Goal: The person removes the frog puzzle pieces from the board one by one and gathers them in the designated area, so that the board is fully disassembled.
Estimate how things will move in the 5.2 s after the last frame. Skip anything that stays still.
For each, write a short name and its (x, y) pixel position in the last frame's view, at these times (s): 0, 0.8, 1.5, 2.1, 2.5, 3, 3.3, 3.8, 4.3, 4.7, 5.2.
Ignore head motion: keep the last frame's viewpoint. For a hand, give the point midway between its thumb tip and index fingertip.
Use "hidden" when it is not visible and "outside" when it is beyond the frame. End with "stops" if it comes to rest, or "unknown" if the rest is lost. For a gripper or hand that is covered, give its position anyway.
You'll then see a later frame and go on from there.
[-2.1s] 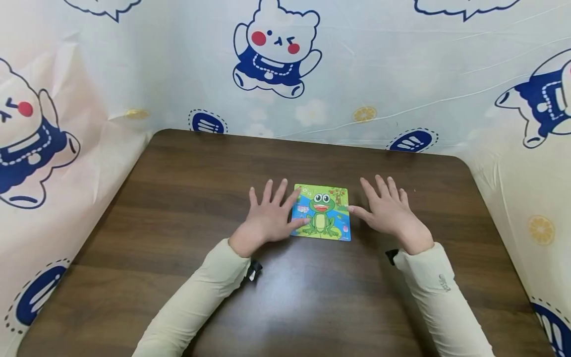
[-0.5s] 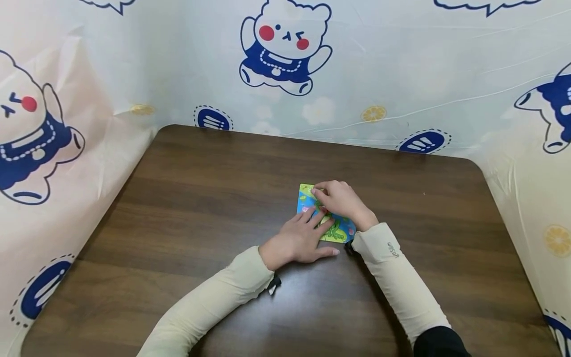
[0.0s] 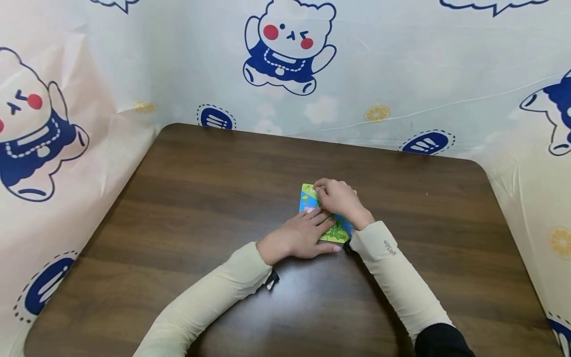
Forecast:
green and blue corner puzzle piece: (310, 192) (310, 192) (311, 192) (316, 186) (358, 178) (387, 186) (383, 191) (381, 193) stops
right hand: (307, 188) (306, 189) (307, 186) (309, 180) (350, 169) (379, 177) (376, 182) (376, 185) (387, 182) (377, 176) (353, 169)

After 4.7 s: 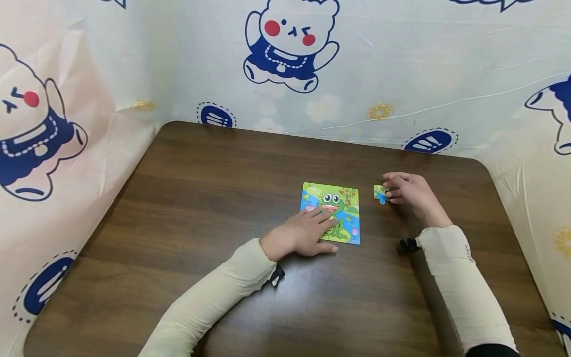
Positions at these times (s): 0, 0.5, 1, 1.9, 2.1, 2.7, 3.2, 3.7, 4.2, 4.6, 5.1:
right hand: (379, 175) (355, 168) (330, 166) (327, 177) (326, 181) (322, 186) (322, 182) (322, 182) (319, 184) (321, 189) (325, 175)

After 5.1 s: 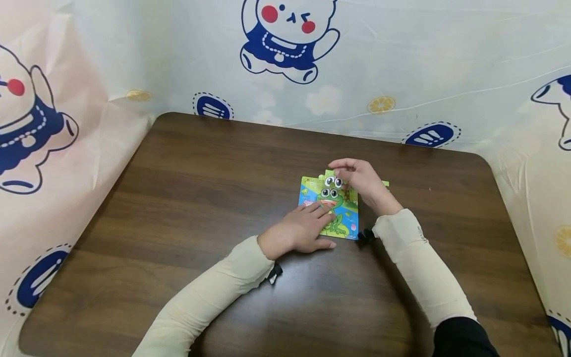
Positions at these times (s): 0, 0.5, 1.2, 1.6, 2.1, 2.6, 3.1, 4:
frog eyes puzzle piece: (333, 179) (357, 175) (414, 183) (428, 186) (433, 186) (425, 189) (419, 193) (414, 197)
right hand: (324, 169) (347, 161) (410, 171) (423, 176) (429, 174) (422, 177) (413, 181) (420, 180)

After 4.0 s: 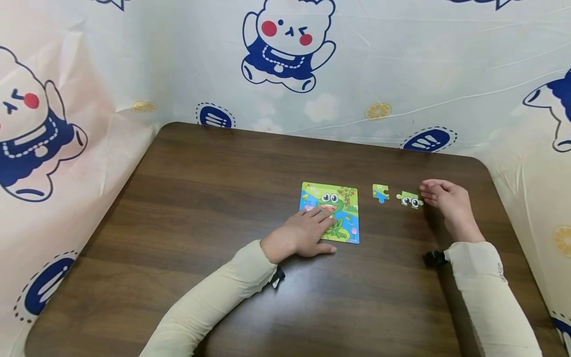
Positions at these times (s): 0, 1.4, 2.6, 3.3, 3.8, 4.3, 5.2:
right hand: (418, 183) (364, 164) (343, 186) (341, 190) stops

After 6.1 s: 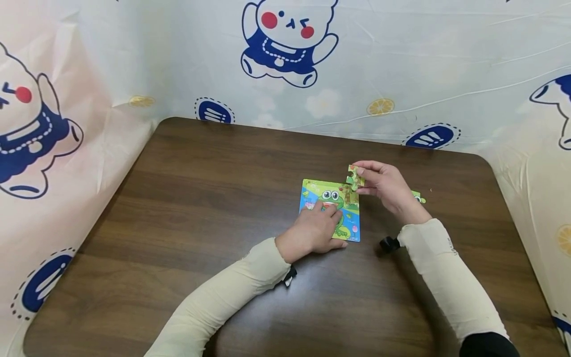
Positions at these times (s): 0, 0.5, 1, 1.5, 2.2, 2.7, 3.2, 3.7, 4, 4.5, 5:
tree corner puzzle piece: (355, 178) (397, 177) (442, 183) (457, 186) (456, 188) (447, 197) (442, 202) (438, 203) stops
left hand: (337, 229) (337, 228) (336, 228) (336, 227) (337, 228) (337, 228) (337, 228) (335, 228) (333, 225) (317, 203) (302, 200)
right hand: (347, 167) (387, 165) (439, 172) (455, 175) (454, 177) (443, 186) (438, 190) (446, 190) (437, 180) (376, 167) (329, 166)

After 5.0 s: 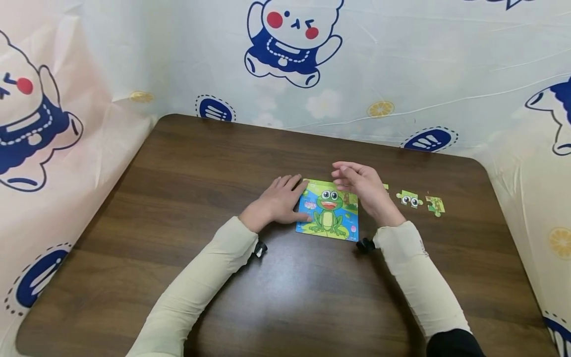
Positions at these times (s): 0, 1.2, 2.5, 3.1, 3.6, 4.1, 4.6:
blue puzzle piece with pink flower: (310, 205) (310, 205) (311, 204) (316, 201) (333, 187) (354, 186) (383, 191)
right hand: (330, 166) (312, 195) (311, 197) (313, 190) (329, 178) (351, 176) (381, 182)

